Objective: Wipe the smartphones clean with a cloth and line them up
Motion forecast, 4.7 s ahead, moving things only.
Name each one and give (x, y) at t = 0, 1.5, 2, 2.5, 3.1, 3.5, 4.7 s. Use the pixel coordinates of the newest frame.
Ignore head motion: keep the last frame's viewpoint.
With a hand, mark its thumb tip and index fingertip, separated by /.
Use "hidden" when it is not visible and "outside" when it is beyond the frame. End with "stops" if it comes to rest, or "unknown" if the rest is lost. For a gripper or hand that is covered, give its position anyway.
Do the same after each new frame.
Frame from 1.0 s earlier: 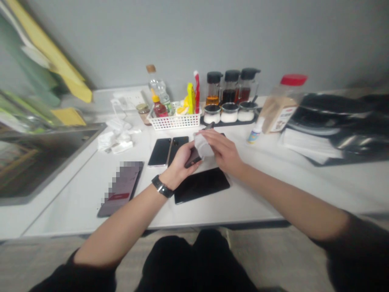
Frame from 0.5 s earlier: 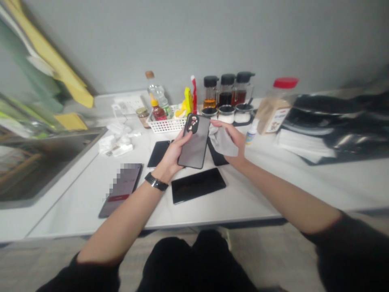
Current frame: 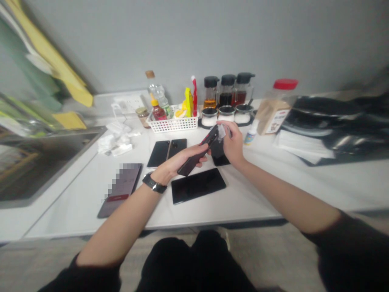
gray-cased smartphone with oval camera: (198, 152) (191, 157) (192, 161) (200, 156) (258, 172) (256, 176) (256, 176)
light gray cleaning cloth: (221, 133) (200, 138) (195, 145) (198, 170) (255, 185) (260, 184) (200, 153)
large black smartphone: (198, 186) (198, 186) (198, 186) (198, 186) (203, 183) (208, 179) (198, 169)
left hand: (208, 146)/(211, 148) (198, 147)/(201, 148) (200, 149)/(199, 149) (206, 151)/(207, 149) (214, 193)/(204, 164) (209, 190)/(202, 164) (188, 144)/(210, 149)
right hand: (224, 126)/(217, 124) (209, 143)/(194, 136) (209, 146)/(191, 139) (207, 167)/(193, 169) (264, 192)/(251, 187) (266, 178)/(256, 173) (202, 192)/(188, 162)

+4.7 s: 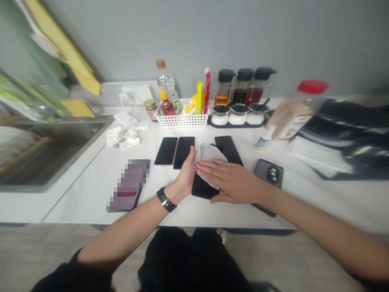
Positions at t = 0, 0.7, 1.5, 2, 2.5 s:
light gray cleaning cloth: (210, 157) (211, 163) (207, 158) (204, 169) (204, 174)
left hand: (197, 144)/(219, 152) (194, 145)/(220, 151) (190, 145)/(216, 147) (187, 145)/(218, 151) unknown
right hand: (209, 197)/(197, 166) (210, 219)/(200, 171) (203, 214)/(200, 164) (199, 229)/(194, 172) (197, 239)/(192, 182)

